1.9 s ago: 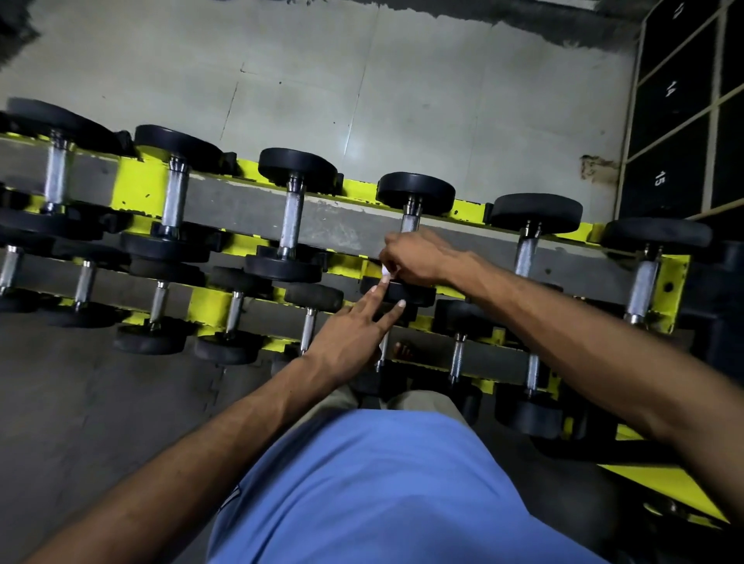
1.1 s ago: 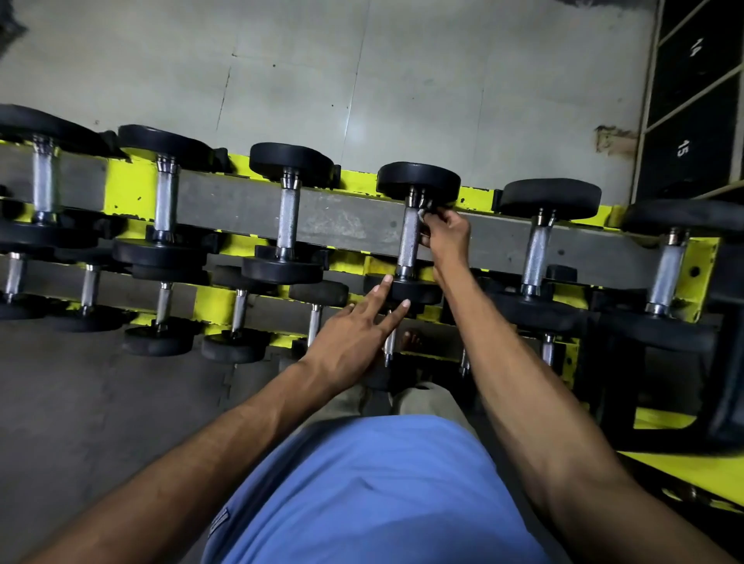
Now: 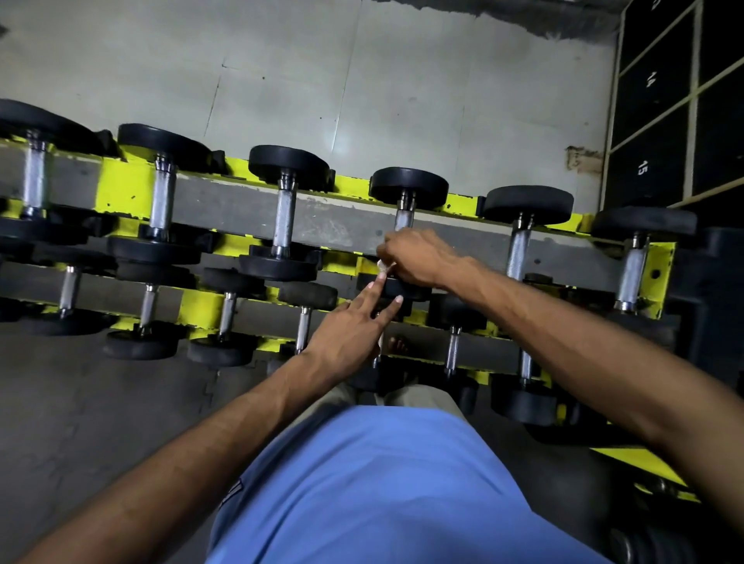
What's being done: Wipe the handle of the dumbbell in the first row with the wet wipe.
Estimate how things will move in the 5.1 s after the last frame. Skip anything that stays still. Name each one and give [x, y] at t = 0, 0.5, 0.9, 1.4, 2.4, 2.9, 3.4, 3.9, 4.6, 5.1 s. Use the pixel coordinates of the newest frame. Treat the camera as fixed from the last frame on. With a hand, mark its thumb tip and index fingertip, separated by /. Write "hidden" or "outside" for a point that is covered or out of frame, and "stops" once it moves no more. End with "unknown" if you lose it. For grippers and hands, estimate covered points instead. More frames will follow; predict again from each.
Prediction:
small white wet wipe: [384, 265] [390, 225] [412, 218] [404, 229] [389, 252] [392, 219] [393, 214] [402, 238] [415, 275] [502, 282]
left hand: [366, 332]/[400, 288] [362, 334]/[401, 289] [359, 331]/[401, 289] [363, 328]/[402, 286] [357, 333]/[399, 291] [354, 331]/[397, 293] [353, 326]/[397, 290] [355, 332]/[393, 291] [397, 342]/[416, 292] [487, 356]/[519, 306]
right hand: [395, 259]/[391, 257] [412, 233]/[397, 227] [414, 219]/[415, 215] [395, 243]/[395, 238] [412, 271]/[395, 264] [411, 223]/[399, 211] [406, 224]/[401, 215] [388, 261]/[402, 267] [419, 273]/[411, 271] [513, 292]/[504, 284]

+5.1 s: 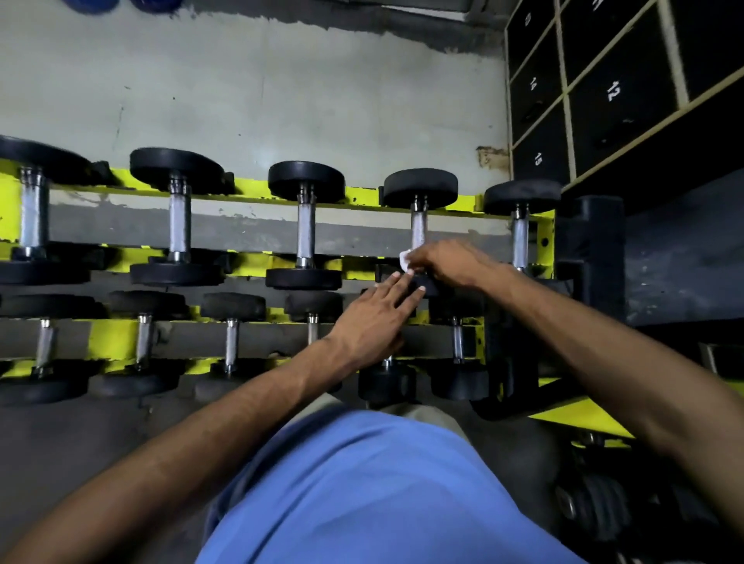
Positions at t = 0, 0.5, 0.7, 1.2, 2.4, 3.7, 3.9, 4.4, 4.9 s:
small white wet wipe: [406, 261] [414, 262] [424, 264] [399, 218] [409, 256] [427, 262] [429, 245] [426, 212] [409, 214]
left hand: [400, 331]/[421, 279] [426, 332]/[429, 280] [431, 333]/[430, 278] [425, 337]/[431, 279] [432, 323]/[431, 274] [428, 333]/[431, 279] [426, 334]/[430, 278] stops
right hand: [416, 268]/[408, 263] [425, 261]/[423, 262] [433, 263]/[430, 261] [423, 228]/[412, 223] [416, 249]/[409, 251] [428, 267]/[428, 266] [429, 250]/[425, 240] [429, 210]/[433, 212] [424, 221]/[411, 212]

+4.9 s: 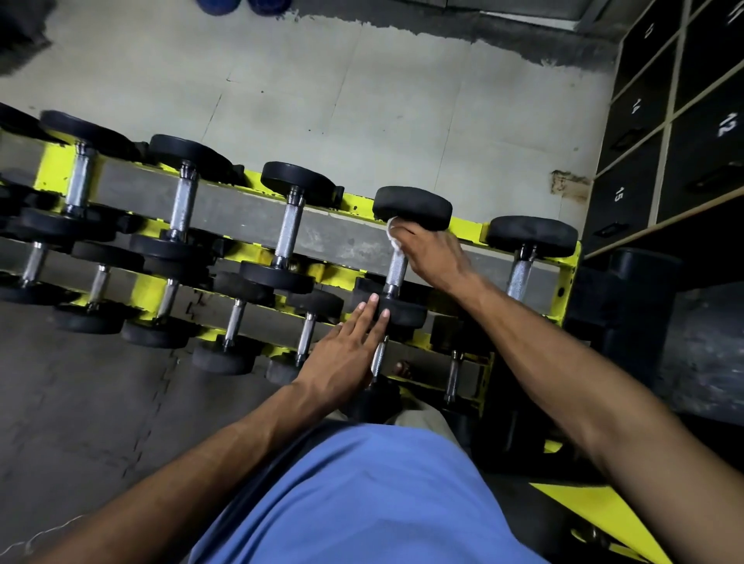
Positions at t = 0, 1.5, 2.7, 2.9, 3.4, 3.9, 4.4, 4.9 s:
small white wet wipe: [392, 231] [411, 270] [382, 268] [385, 245] [394, 266] [403, 287] [391, 233] [398, 239]
left hand: [364, 357]/[383, 303] [359, 359]/[382, 305] [358, 351]/[380, 308] [357, 351]/[379, 307] [361, 351]/[377, 307] [389, 380]/[380, 310] [379, 369]/[391, 309] [362, 352]/[391, 302]
right hand: [407, 242]/[396, 230] [413, 276]/[407, 272] [391, 267]/[388, 263] [395, 242]/[396, 242] [382, 281]/[385, 285] [411, 291]/[407, 286] [415, 247]/[399, 239] [406, 247]/[402, 235]

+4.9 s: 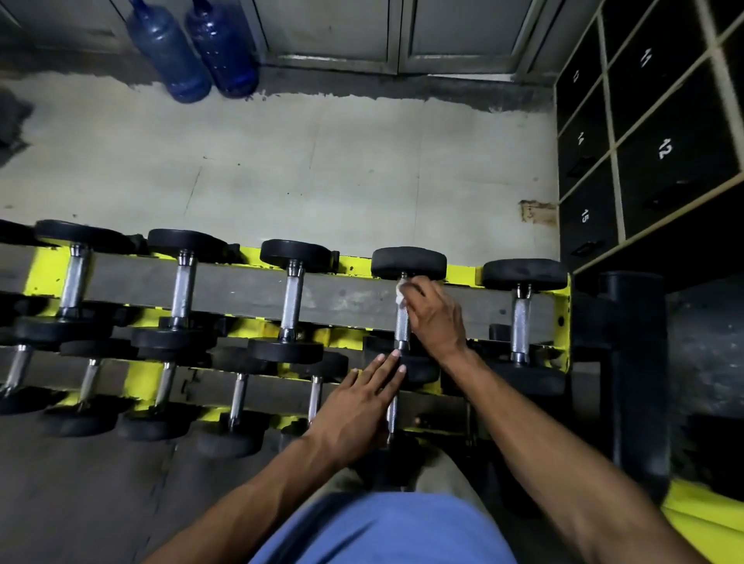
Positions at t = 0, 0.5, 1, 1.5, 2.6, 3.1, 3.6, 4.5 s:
small white wet wipe: [401, 295] [401, 309] [400, 324] [400, 338] [395, 289] [387, 321] [403, 342] [417, 341]
right hand: [410, 302]/[404, 291] [401, 316]/[399, 317] [393, 302]/[394, 301] [405, 338]/[403, 333] [420, 284]/[411, 288] [396, 317]/[397, 312] [406, 340]/[407, 336] [416, 342]/[416, 352]

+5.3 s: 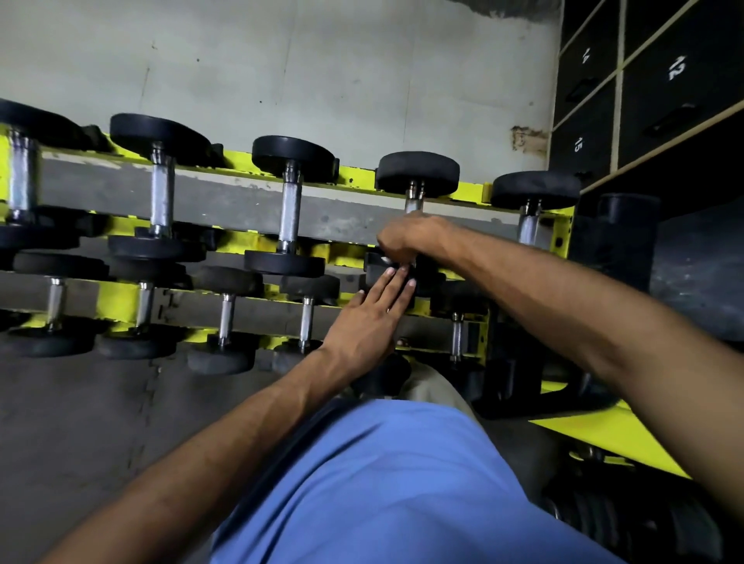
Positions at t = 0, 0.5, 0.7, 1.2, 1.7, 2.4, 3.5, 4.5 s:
small white wet wipe: [410, 257] [403, 256] [421, 257] [406, 237] [391, 215] [473, 244] [529, 264] [535, 220]
left hand: [390, 329]/[409, 275] [382, 332]/[406, 275] [380, 336]/[406, 276] [371, 327]/[407, 277] [373, 330]/[407, 277] [444, 339]/[464, 288] [531, 339]/[553, 293] [545, 334]/[550, 291]
right hand: [400, 256]/[405, 257] [408, 249]/[413, 246] [425, 258]/[420, 262] [427, 209]/[413, 202] [405, 227]/[400, 221] [481, 242]/[477, 241] [534, 267]/[528, 264] [537, 227]/[529, 215]

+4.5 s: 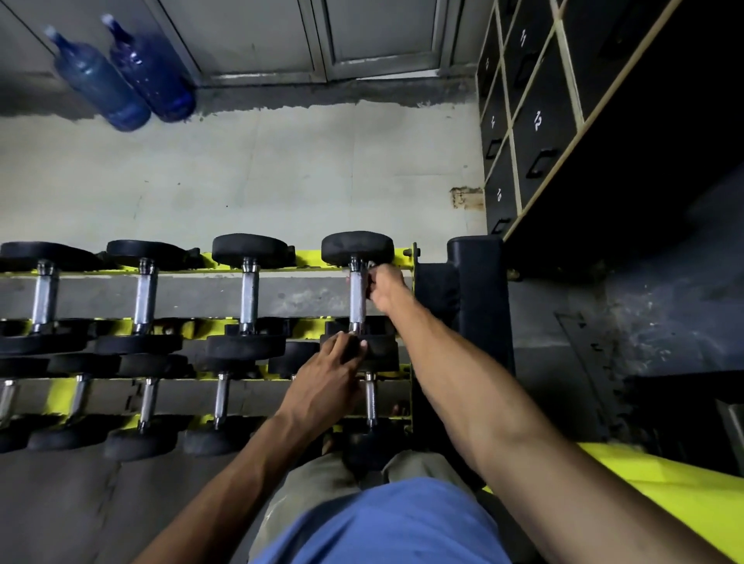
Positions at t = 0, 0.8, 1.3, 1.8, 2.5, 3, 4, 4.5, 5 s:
small white wet wipe: [370, 274] [359, 288] [346, 276] [341, 332] [349, 319] [343, 274] [347, 286] [339, 332] [351, 320]
left hand: [357, 385]/[363, 341] [351, 403]/[361, 351] [355, 390]/[361, 341] [355, 398]/[360, 343] [353, 399]/[355, 344] [345, 400]/[355, 343] [345, 396]/[357, 342] [354, 399]/[358, 343] [354, 400]/[357, 342]
right hand: [374, 281]/[362, 271] [367, 290]/[359, 292] [367, 283]/[352, 271] [351, 325]/[359, 328] [354, 322]/[352, 315] [361, 281]/[347, 276] [359, 278]/[349, 277] [344, 322]/[358, 321] [353, 304]/[354, 306]

